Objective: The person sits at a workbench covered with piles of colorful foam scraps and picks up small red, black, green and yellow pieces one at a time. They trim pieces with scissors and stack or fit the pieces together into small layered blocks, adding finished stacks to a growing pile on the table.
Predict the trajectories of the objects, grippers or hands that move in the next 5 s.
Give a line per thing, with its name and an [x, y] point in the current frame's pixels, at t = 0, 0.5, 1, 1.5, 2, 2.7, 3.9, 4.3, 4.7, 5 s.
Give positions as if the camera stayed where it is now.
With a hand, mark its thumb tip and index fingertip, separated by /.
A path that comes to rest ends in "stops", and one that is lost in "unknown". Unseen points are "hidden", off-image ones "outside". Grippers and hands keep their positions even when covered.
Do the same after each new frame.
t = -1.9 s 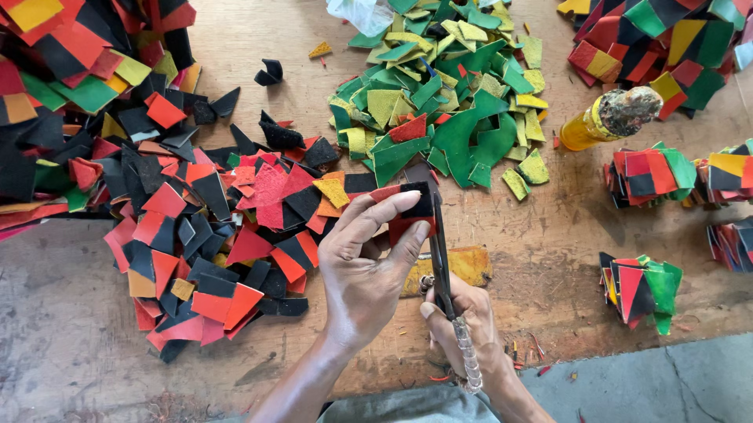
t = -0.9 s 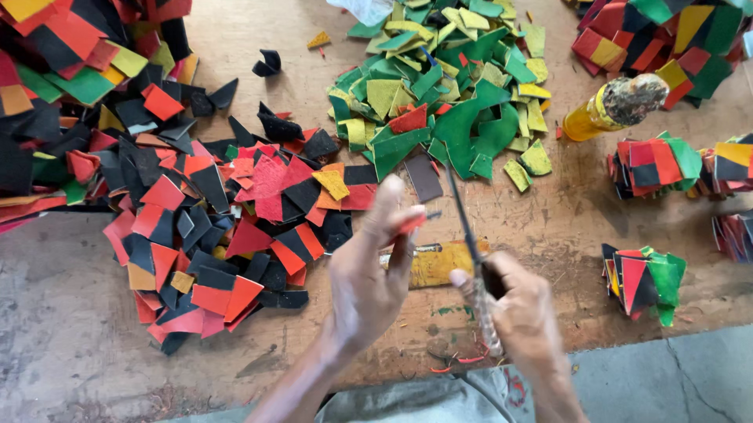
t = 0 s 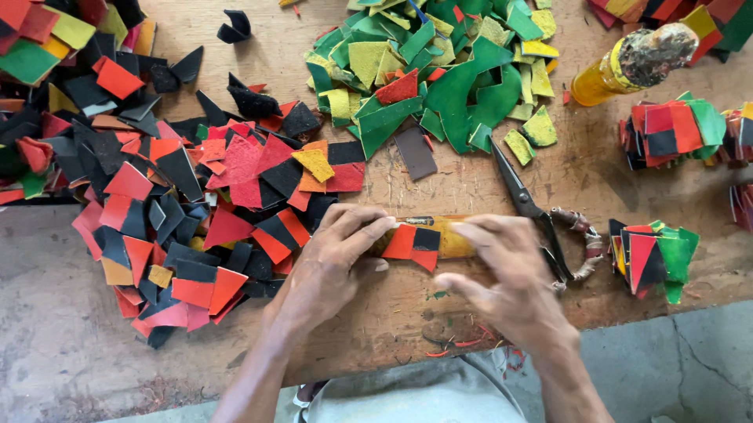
red and black patchwork piece: [413, 247] [413, 247] [413, 247] [418, 253] [422, 252] [415, 260] [429, 242] [411, 240] stops
green scrap with yellow edge: hidden hidden hidden hidden hidden hidden hidden [376, 92] [412, 191] [403, 218]
left hand: [382, 266]/[391, 220] [379, 262]/[380, 232] [384, 267]/[384, 239] [383, 285]/[407, 257] [389, 278]/[415, 253] [403, 276]/[414, 254] [399, 258]/[422, 241] [397, 248]/[398, 221] [364, 203]/[354, 187] [381, 216]/[381, 204]
right hand: [441, 278]/[458, 222] [439, 281]/[435, 232] [436, 290]/[436, 240] [440, 288]/[439, 239] [439, 250]/[445, 233] [394, 209]/[371, 179] [328, 85]/[324, 59] [370, 106]/[362, 81] [395, 204]/[400, 188] [401, 237]/[395, 209]

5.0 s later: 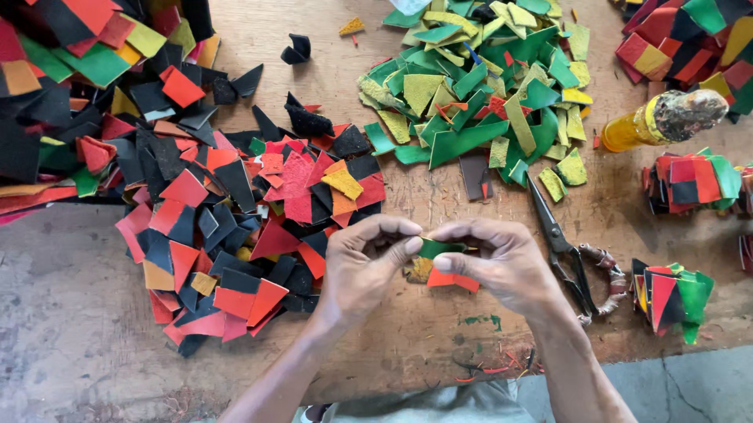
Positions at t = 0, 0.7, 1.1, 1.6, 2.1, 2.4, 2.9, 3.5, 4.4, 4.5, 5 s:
red and black patchwork piece: [453, 277] [453, 277] [452, 274] [454, 279] [454, 278] [455, 277] [457, 277] [452, 278] [658, 322] [657, 324] [674, 320]
green scrap with yellow edge: [440, 247] [458, 240] [453, 249] [452, 253] [453, 254] [453, 253] [457, 249] [457, 255] [686, 317] [679, 318] [701, 317]
left hand: [418, 243]/[419, 231] [411, 250]/[403, 227] [453, 334]/[450, 283] [459, 342]/[447, 280] [466, 340]/[450, 280] [466, 335]/[451, 277] [429, 296]/[435, 246] [428, 287]/[410, 260] [608, 298]/[619, 293] [615, 300]/[624, 293] [594, 338]/[635, 307]
right hand: [438, 266]/[431, 237] [479, 248]/[474, 232] [465, 248]/[463, 240] [463, 254]/[460, 242] [468, 256]/[465, 238] [468, 255]/[465, 238] [455, 259]/[458, 242] [454, 259]/[460, 248] [661, 326]/[670, 317] [654, 328]/[665, 322] [670, 321]/[678, 317]

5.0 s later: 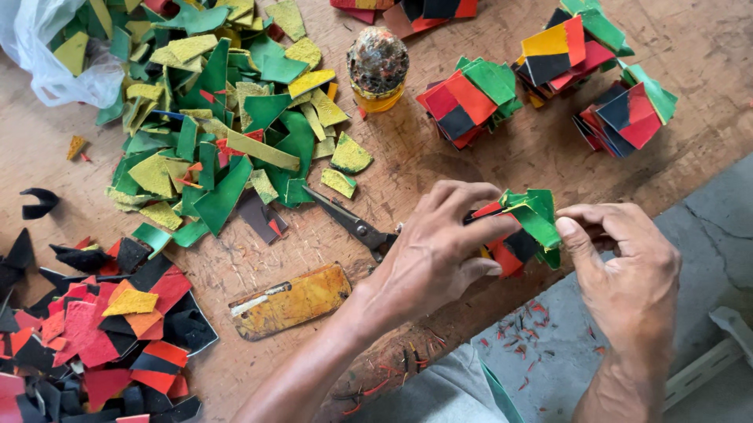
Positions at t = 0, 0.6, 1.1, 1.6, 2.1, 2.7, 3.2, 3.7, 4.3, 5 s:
red and black patchwork piece: [509, 244] [508, 240] [488, 238] stops
green scrap with yellow edge: [538, 226] [538, 227] [521, 223] stops
orange, red and black patchwork piece: [158, 291] [158, 291] [158, 291] [158, 291] [158, 291] [158, 291] [158, 291] [158, 291] [129, 290] [250, 248]
small yellow scrap: [129, 302] [129, 302] [129, 302] [129, 302] [129, 302] [129, 302] [129, 302] [129, 302] [117, 285] [165, 267]
stained yellow rectangular plate: [291, 301] [291, 301] [291, 301] [311, 288] [323, 279] [338, 269] [343, 268] [337, 262] stops
left hand: [493, 275]/[510, 229] [496, 259]/[519, 231] [449, 287]/[467, 252] [313, 276]/[299, 253] [317, 271]/[301, 248] [323, 261]/[308, 242] [330, 267]/[316, 247] [210, 316]/[182, 268] [160, 308]/[132, 288] [98, 322]/[52, 328]
right hand: [560, 219]/[570, 209] [559, 219]/[572, 218] [513, 251]/[526, 233] [328, 224]/[324, 197] [287, 174]/[280, 150] [260, 104]/[273, 97] [472, 286]/[464, 279] [407, 286]/[403, 253] [214, 235]/[176, 233] [289, 230]/[275, 209]

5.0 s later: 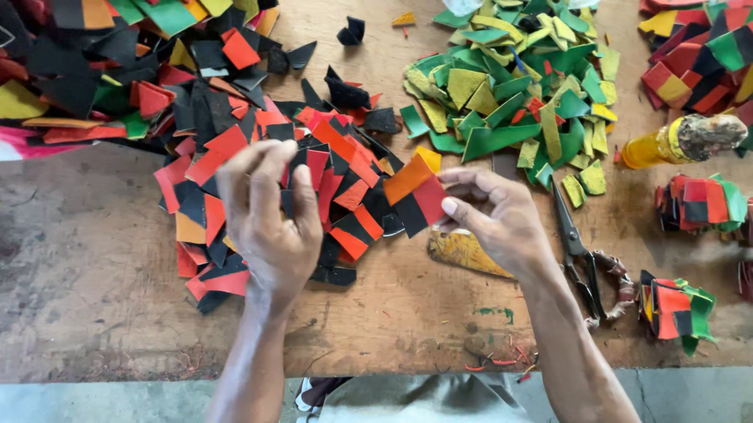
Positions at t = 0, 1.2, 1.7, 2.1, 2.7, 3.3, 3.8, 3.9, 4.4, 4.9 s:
scissors with wrapped handle: [576, 253] [576, 253] [576, 253] [576, 253] [576, 253] [562, 264] [596, 286] [618, 281] [506, 292] [497, 285]
orange, red and black patchwork piece: [416, 195] [454, 258] [453, 258] [451, 261] [455, 261] [452, 262] [462, 279] [461, 268] [452, 190] [453, 185]
stained yellow rectangular plate: [473, 253] [486, 264] [490, 264] [491, 263] [485, 254] stops
left hand: [300, 163]/[287, 141] [444, 301]/[457, 211] [434, 297]/[450, 212] [436, 299]/[457, 257] [441, 296]/[460, 238] [436, 256]/[427, 217] [435, 296]/[452, 279] [426, 282]/[442, 261] [453, 223]/[457, 195] [475, 210]/[471, 177]
right hand: [446, 203]/[441, 180] [473, 296]/[493, 247] [483, 270]/[486, 259] [488, 251]/[496, 255] [512, 255]/[520, 248] [549, 302]/[577, 276] [577, 332]/[587, 301] [563, 322]/[566, 303] [465, 333]/[458, 313] [450, 319]/[456, 307]

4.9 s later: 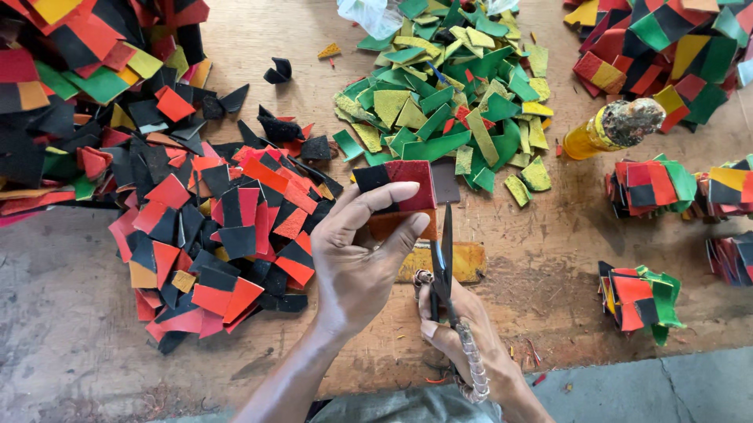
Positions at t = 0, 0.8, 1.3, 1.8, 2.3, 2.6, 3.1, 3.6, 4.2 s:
scissors with wrapped handle: [444, 294] [443, 288] [444, 291] [444, 292] [449, 288] [443, 281] [446, 289] [441, 280] [468, 279]
orange, red and black patchwork piece: [398, 200] [399, 201] [401, 204] [402, 206] [409, 217] [407, 216] [404, 212] [398, 211] [404, 199]
left hand: [422, 221]/[413, 190] [425, 221]/[415, 189] [428, 225]/[418, 191] [428, 228]/[419, 194] [433, 238]/[426, 205] [429, 236]/[421, 204] [427, 234]/[419, 201] [423, 228]/[412, 193] [428, 243]/[399, 208]
right hand: [424, 330]/[433, 316] [425, 312]/[433, 315] [424, 314]/[433, 319] [424, 308]/[429, 315] [426, 303]/[433, 315] [420, 301]/[427, 307] [426, 316]/[436, 313] [424, 300]/[426, 310] [447, 293]/[446, 307]

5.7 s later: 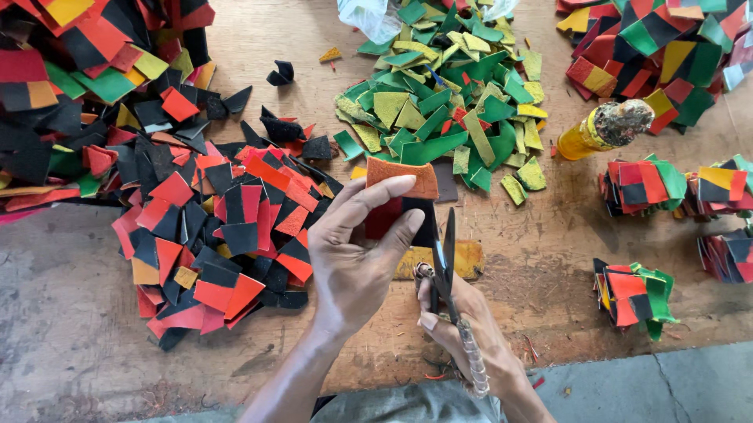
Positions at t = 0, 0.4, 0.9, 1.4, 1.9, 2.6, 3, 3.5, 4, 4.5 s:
scissors with wrapped handle: [445, 291] [442, 281] [440, 278] [449, 281] [451, 282] [459, 279] [486, 256] [516, 249] [512, 240] [512, 240]
orange, red and black patchwork piece: [401, 202] [404, 204] [404, 205] [412, 221] [416, 228] [425, 236] [403, 227] [415, 241] stops
left hand: [418, 221]/[406, 181] [421, 217]/[410, 183] [421, 218]/[409, 184] [428, 235]/[419, 200] [435, 243]/[426, 207] [441, 252]/[435, 217] [404, 242]/[397, 196] [400, 296]/[399, 211] [419, 259]/[391, 222] [419, 266]/[388, 231]
right hand: [421, 318]/[431, 305] [421, 301]/[428, 300] [422, 293]/[428, 301] [422, 290]/[431, 293] [431, 286]/[437, 299] [435, 288]/[441, 302] [460, 271]/[469, 283] [514, 291]/[534, 268] [479, 265]/[484, 242] [465, 299]/[444, 293]

